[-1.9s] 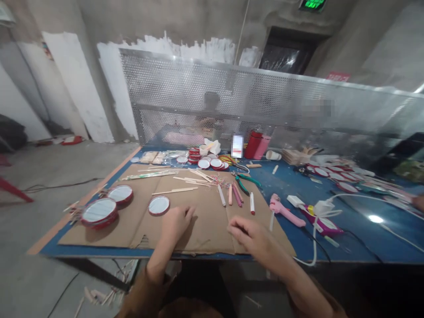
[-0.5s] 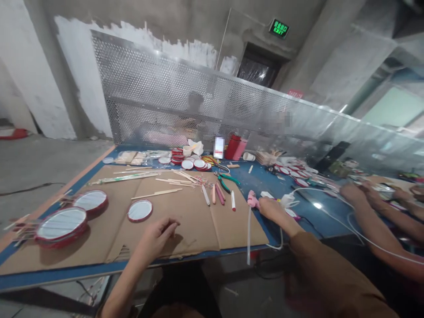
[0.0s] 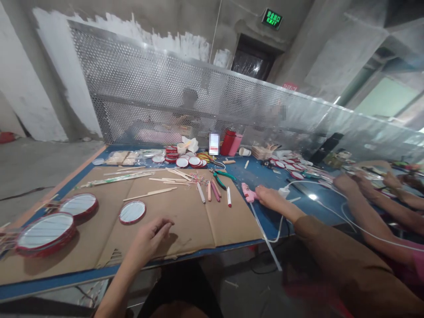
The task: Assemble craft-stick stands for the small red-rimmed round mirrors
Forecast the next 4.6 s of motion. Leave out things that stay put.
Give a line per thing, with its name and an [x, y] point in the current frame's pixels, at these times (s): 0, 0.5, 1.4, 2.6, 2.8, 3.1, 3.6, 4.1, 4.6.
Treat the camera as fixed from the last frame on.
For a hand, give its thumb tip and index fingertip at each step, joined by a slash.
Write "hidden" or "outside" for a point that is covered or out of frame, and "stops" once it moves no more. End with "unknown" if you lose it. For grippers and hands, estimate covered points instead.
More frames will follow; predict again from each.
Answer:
left hand: [172, 223]/[172, 228] [172, 224]/[172, 227] [172, 225]/[171, 227] [161, 207]/[161, 214] [163, 209]/[163, 219] [163, 211]/[164, 222] [164, 213]/[164, 224] [165, 215]/[165, 224] [166, 217]/[166, 225]
right hand: [259, 197]/[256, 196] [266, 200]/[265, 201] [284, 213]/[289, 218] [189, 174]/[187, 178] [188, 183]/[185, 186] [192, 183]/[189, 185] [171, 191]/[170, 193] [170, 196]/[169, 197] [176, 192]/[175, 196]

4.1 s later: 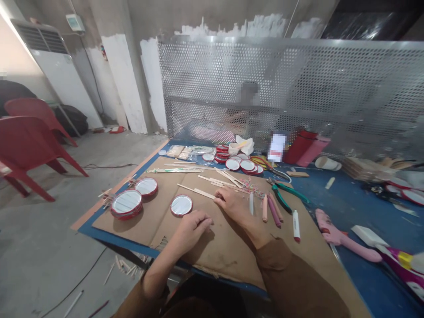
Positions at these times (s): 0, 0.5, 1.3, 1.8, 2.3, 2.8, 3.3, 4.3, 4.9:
flat wooden craft stick: [205, 193] [207, 195] [224, 184] [204, 209] [211, 219] [212, 224] stops
light grey marker pen: [251, 203] [251, 203] [251, 203] [248, 199] [246, 195] [248, 224] [241, 229] stops
left hand: [210, 220]/[209, 230] [211, 222]/[209, 231] [210, 209]/[207, 208] [209, 208]/[209, 207] [214, 219]/[209, 230] [215, 223]/[213, 231] stops
right hand: [215, 199]/[215, 200] [223, 197]/[221, 200] [223, 200]/[217, 196] [235, 197]/[232, 200] [253, 197]/[248, 197] [237, 206]/[237, 212] [230, 216]/[228, 214] stops

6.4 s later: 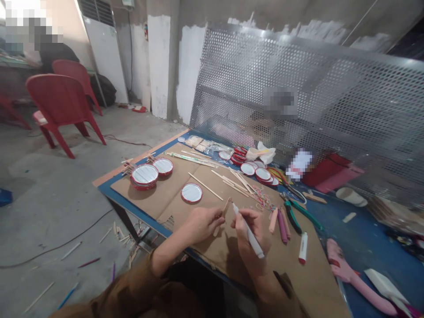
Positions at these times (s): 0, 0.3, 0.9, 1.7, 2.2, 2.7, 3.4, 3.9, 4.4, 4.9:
flat wooden craft stick: [223, 214] [223, 214] [225, 214] [223, 213] [224, 207] [226, 211] [228, 210] [227, 210] [230, 209] [239, 212]
light grey marker pen: [249, 231] [245, 230] [249, 229] [251, 233] [252, 227] [251, 229] [253, 229] [253, 229] [258, 226] [269, 233]
left hand: [221, 219]/[217, 224] [221, 219]/[218, 224] [221, 220]/[217, 225] [223, 217]/[216, 227] [224, 212]/[219, 221] [223, 217]/[221, 225] [224, 216]/[222, 225] [224, 217]/[220, 224] [227, 213]/[221, 222] [238, 220]/[235, 226]
right hand: [238, 215]/[237, 214] [234, 215]/[233, 214] [238, 214]/[239, 212] [242, 215]/[241, 210] [243, 211]/[241, 209] [243, 212]/[240, 212] [244, 211]/[241, 212] [245, 211]/[241, 213] [251, 208]/[249, 209] [260, 213]/[257, 215]

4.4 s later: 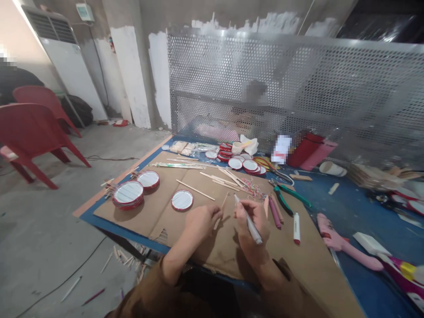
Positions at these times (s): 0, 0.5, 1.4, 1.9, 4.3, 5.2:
flat wooden craft stick: [222, 208] [231, 209] [231, 208] [231, 208] [231, 210] [230, 212]
light grey marker pen: [248, 220] [259, 224] [249, 219] [253, 221] hidden [249, 233]
left hand: [220, 213]/[216, 224] [231, 218]/[229, 225] [231, 218]/[227, 225] [230, 218]/[228, 225] [231, 220]/[228, 227] [229, 222]/[225, 230]
right hand: [239, 204]/[238, 204] [248, 207]/[246, 209] [241, 205]/[240, 205] [244, 206]/[243, 206] unknown

